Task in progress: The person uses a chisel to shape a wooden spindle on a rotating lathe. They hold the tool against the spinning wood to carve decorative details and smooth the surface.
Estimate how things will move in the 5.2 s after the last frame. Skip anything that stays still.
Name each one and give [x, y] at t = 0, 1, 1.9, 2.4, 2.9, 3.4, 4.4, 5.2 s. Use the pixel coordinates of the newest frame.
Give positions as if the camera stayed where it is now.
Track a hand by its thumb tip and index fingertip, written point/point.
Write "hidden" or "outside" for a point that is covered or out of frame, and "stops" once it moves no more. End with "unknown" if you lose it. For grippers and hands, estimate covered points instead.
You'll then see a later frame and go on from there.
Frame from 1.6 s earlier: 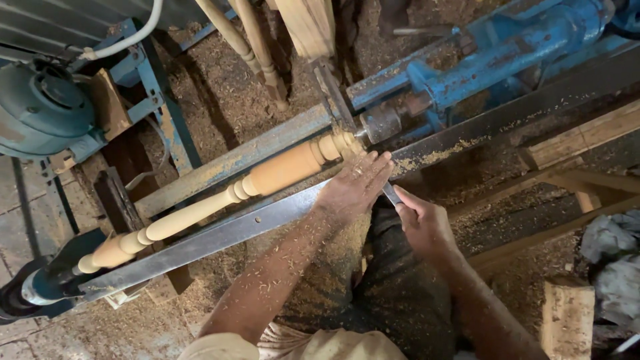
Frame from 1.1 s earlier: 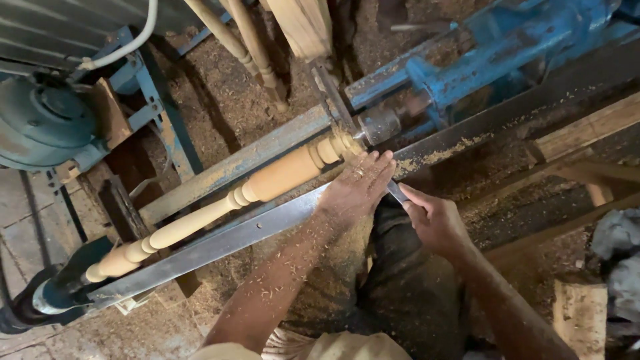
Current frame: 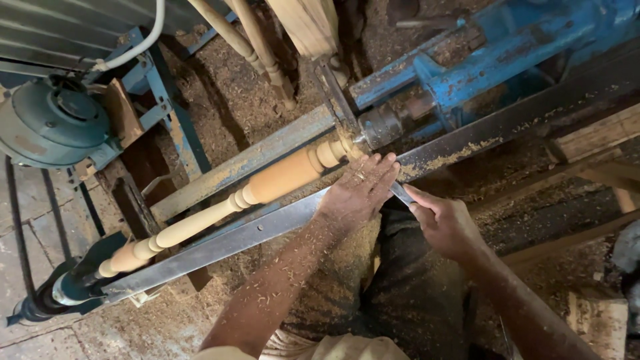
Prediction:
shiny flat steel chisel: [399, 191] [402, 190] [388, 195] [384, 197] [383, 199] [389, 201] [394, 203] [405, 192]
left hand: [387, 200]/[396, 164] [380, 197]/[396, 174] [379, 204]/[391, 180] [378, 211]/[389, 177] [378, 206]/[389, 178] [380, 202]/[393, 177] [380, 201]/[396, 175] [383, 202]/[404, 173]
right hand: [415, 207]/[408, 185] [418, 207]/[412, 187] [388, 220]/[392, 199] [384, 221]/[386, 199] [385, 223]/[388, 200] [390, 220]/[390, 199] [398, 221]/[398, 199] [419, 204]/[412, 198]

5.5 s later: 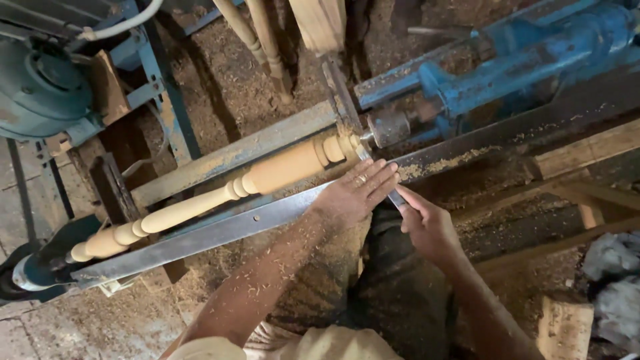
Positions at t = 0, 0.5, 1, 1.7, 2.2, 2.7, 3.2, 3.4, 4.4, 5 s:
shiny flat steel chisel: [393, 195] [395, 194] [394, 192] [396, 191] [395, 192] [377, 201] [374, 202] [374, 202] [391, 202] [399, 195]
left hand: [375, 200]/[396, 174] [374, 199]/[396, 174] [372, 199]/[397, 172] [376, 199]/[398, 172] [375, 200]/[394, 173] [369, 215]/[382, 188] [367, 218]/[379, 186] [366, 214]/[380, 186] [378, 206]/[392, 182] [377, 203]/[401, 179]
right hand: [404, 207]/[399, 185] [406, 206]/[400, 185] [407, 204]/[400, 183] [408, 204]/[402, 181] [403, 205]/[401, 181] [379, 221]/[379, 199] [374, 223]/[378, 196] [373, 223]/[378, 197] [394, 217]/[392, 192] [406, 208]/[404, 189]

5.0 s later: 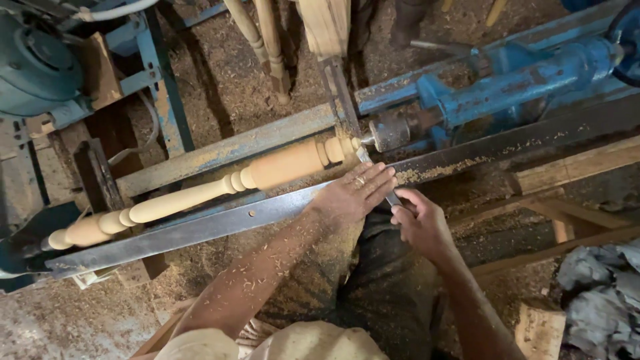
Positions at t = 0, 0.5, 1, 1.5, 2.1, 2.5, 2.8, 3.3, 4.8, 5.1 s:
shiny flat steel chisel: [390, 196] [393, 195] [397, 194] [423, 287] hidden hidden hidden hidden hidden hidden
long dark steel chisel: hidden hidden hidden [402, 239] [471, 344] [379, 220] [375, 226] [384, 221] [376, 222] [373, 223]
left hand: [369, 202]/[394, 180] [372, 200]/[394, 178] [377, 199]/[400, 175] [314, 315]/[324, 301] outside [350, 304]/[375, 294] [352, 216]/[381, 198] [357, 210]/[379, 192] [349, 205]/[375, 185] [351, 203]/[374, 184]
right hand: [395, 210]/[395, 192] [397, 207]/[396, 196] [402, 207]/[402, 190] [444, 227]/[453, 213] [426, 320]/[443, 308] [393, 256]/[388, 249] [387, 257]/[386, 232] [401, 253]/[399, 226] [383, 254]/[386, 228] [377, 251]/[380, 227]

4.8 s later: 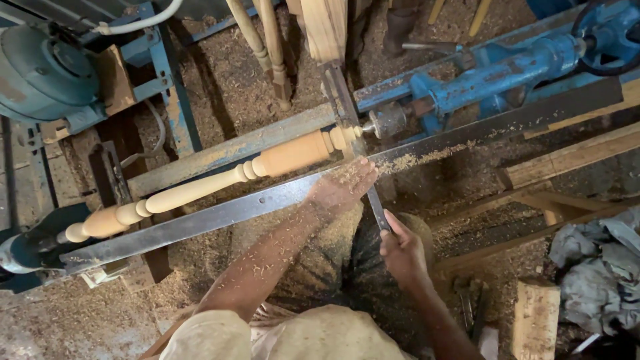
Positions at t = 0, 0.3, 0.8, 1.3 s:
right hand: [383, 235]/[385, 213] [378, 233]/[380, 212] [380, 233]/[382, 211] [402, 226]/[399, 204]

